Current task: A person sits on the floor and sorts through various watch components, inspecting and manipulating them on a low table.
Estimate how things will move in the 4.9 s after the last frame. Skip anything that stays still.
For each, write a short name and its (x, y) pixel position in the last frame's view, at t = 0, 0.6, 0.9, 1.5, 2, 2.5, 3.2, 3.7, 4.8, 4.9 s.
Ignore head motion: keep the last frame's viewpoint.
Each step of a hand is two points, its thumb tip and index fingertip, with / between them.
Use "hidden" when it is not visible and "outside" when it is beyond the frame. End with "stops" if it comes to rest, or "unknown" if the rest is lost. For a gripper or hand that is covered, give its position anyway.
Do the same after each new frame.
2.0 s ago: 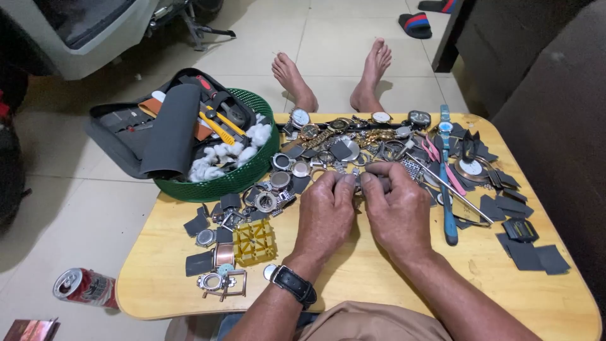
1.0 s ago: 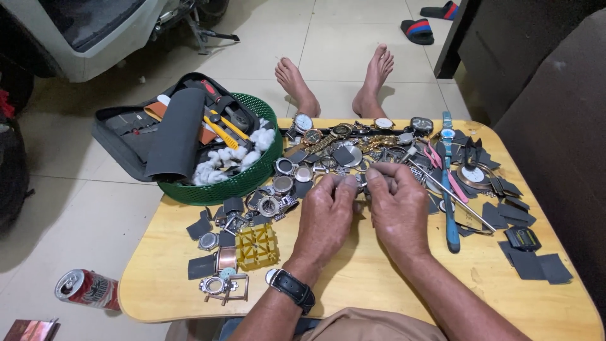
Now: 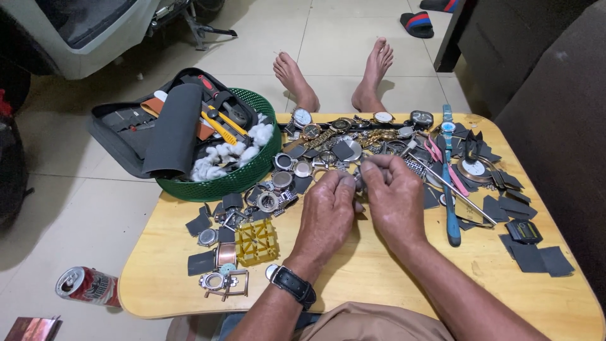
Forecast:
small dark gray sandpaper piece: (383, 175) (383, 178) (383, 178) (382, 174) (364, 175) (363, 183) (363, 178) stops
left hand: (347, 177)/(362, 188) (345, 182)/(358, 195) (345, 183)/(358, 196) (343, 174)/(358, 195) (346, 171)/(355, 186) (341, 170)/(348, 184) stops
right hand: (371, 166)/(370, 160) (367, 167)/(365, 161) (366, 168)/(364, 164) (365, 165)/(366, 160) (372, 164)/(375, 157) (359, 175)/(364, 163) (364, 165)/(369, 159) stops

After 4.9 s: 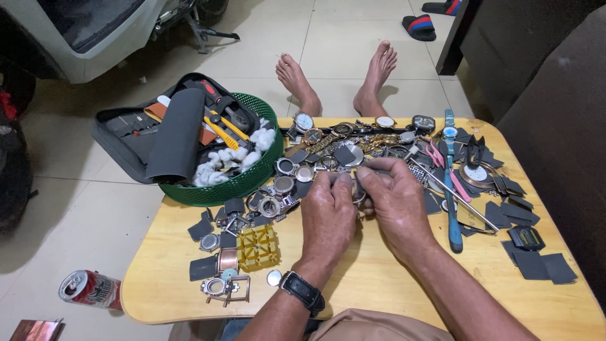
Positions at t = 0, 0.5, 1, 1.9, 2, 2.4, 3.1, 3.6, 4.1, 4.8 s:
left hand: (344, 176)/(351, 188) (341, 176)/(350, 185) (344, 177)/(352, 185) (348, 187)/(360, 187) (347, 186)/(358, 186) (351, 186)/(358, 189) (353, 186)/(360, 193) (353, 186)/(360, 193) (348, 186)/(354, 189) (346, 190)/(354, 184)

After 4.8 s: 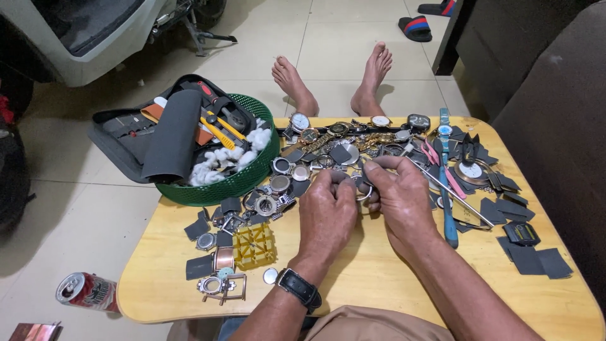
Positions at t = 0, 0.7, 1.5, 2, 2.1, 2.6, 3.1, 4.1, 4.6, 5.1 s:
left hand: (342, 186)/(350, 181) (340, 181)/(351, 171) (354, 182)/(363, 175) (348, 183)/(360, 177) (349, 182)/(360, 177) (348, 182)/(356, 184) (338, 180)/(346, 181) (339, 182)/(346, 184) (347, 182)/(353, 184) (351, 188)/(357, 191)
right hand: (370, 165)/(376, 161) (360, 169)/(364, 166) (372, 166)/(374, 162) (368, 170)/(371, 165) (368, 170)/(370, 165) (367, 167)/(374, 164) (362, 174)/(368, 166) (360, 172)/(364, 168) (364, 169)/(366, 164) (360, 173)/(365, 166)

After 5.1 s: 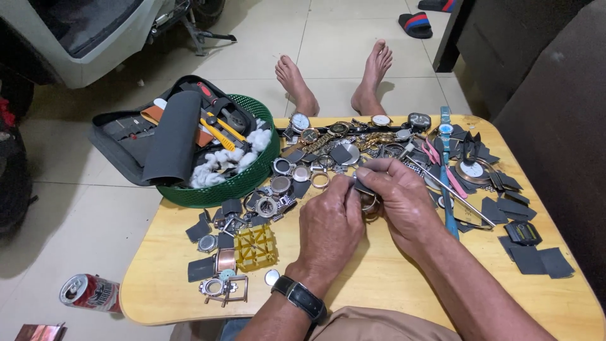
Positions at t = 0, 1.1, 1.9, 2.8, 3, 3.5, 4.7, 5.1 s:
silver metal watch case: (366, 199) (349, 185) (361, 192) (367, 190) (363, 190) (359, 191) (355, 186) (362, 192)
left hand: (351, 189)/(358, 192) (339, 181)/(343, 171) (352, 186)/(353, 188) (359, 185)/(361, 183) (354, 184)/(356, 182) (348, 183)/(351, 182) (338, 180)/(345, 183) (346, 183)/(354, 184)
right hand: (360, 174)/(365, 166) (357, 182)/(352, 168) (360, 169)/(356, 168) (365, 167)/(362, 166) (364, 169)/(359, 166) (361, 170)/(357, 168) (357, 173)/(363, 166) (361, 168)/(365, 164)

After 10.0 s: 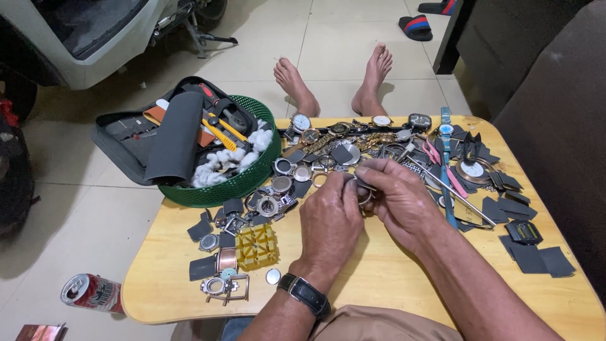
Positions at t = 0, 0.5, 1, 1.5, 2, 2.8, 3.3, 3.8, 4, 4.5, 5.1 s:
silver metal watch case: (363, 193) (355, 191) (347, 184) (353, 184) (353, 187) (354, 190) (355, 190) (353, 185) stops
small dark gray sandpaper piece: (365, 183) (357, 180) (361, 187) (366, 182) (357, 181) (363, 183) (357, 187) (364, 183) (366, 179) (367, 180) (372, 170)
left hand: (349, 184)/(355, 186) (341, 183)/(347, 174) (335, 181)/(340, 171) (339, 180)/(346, 171) (348, 186)/(355, 180) (346, 185)/(353, 178) (343, 185)/(351, 178) (340, 181)/(345, 177) (339, 182)/(346, 177) (341, 180)/(348, 175) (342, 179)/(349, 175)
right hand: (360, 169)/(361, 163) (358, 168)/(363, 164) (358, 174)/(363, 163) (364, 166)/(368, 161) (357, 167)/(364, 160) (360, 168)/(362, 159) (353, 171)/(358, 162) (364, 166)/(362, 161) (366, 166)/(365, 160) (365, 165)/(366, 159) (367, 168)/(373, 158)

